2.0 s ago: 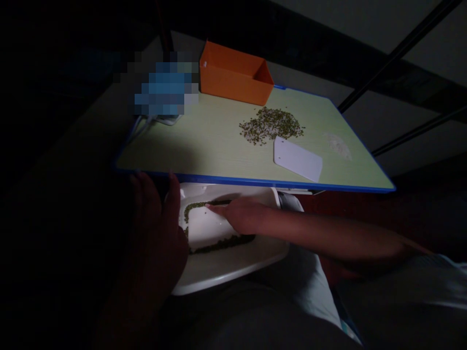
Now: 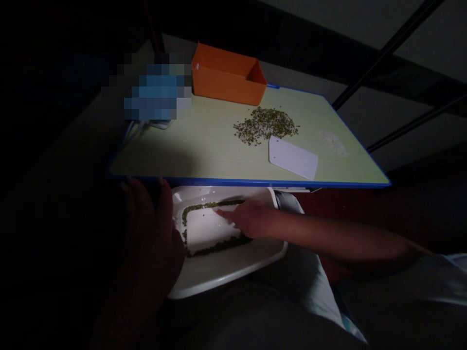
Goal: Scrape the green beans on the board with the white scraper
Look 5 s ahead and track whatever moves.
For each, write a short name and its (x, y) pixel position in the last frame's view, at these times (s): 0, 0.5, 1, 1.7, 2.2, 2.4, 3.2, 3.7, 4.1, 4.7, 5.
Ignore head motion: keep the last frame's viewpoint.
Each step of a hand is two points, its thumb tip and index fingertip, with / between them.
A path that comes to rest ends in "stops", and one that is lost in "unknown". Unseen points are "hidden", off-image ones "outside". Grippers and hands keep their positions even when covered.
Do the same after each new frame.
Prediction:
right hand: (242, 227)/(215, 210) (238, 227)/(208, 226) (225, 230)/(197, 224) (213, 246)/(220, 231) (215, 226)/(217, 222) (217, 229)/(213, 231) (209, 248)/(212, 254) (211, 245)/(212, 251) (220, 232)/(219, 240) (238, 209)/(238, 204) (240, 212)/(234, 202)

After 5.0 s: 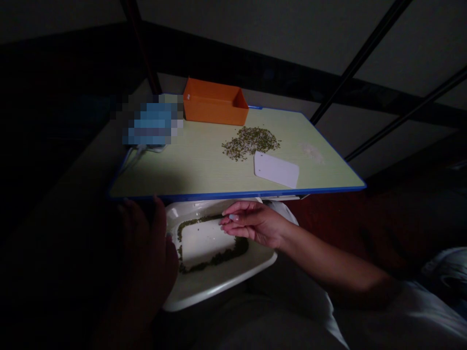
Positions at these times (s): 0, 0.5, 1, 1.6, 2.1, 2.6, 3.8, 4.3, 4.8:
white plastic basin: (214, 248) (214, 248) (215, 248) (220, 254) (250, 265) (240, 262) (219, 229) (214, 231) (214, 252)
left hand: (170, 236)/(160, 201) (171, 235)/(157, 198) (171, 230)/(142, 208) (173, 234)/(158, 227) (192, 243)/(181, 214) (192, 242)/(179, 213) unknown
right hand: (231, 223)/(226, 214) (226, 243)/(218, 250) (264, 217)/(275, 226) (272, 234)/(277, 231) (313, 245)/(312, 237) (299, 240)/(298, 234) (269, 237)/(266, 231) stops

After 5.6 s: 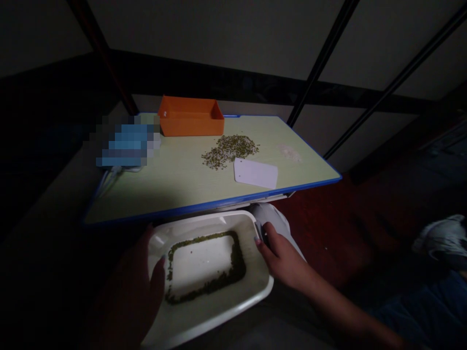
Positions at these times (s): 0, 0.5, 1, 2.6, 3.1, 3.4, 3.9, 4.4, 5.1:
right hand: (257, 240)/(260, 239) (255, 240)/(259, 239) (254, 240)/(254, 238) (206, 256)/(204, 255) unknown

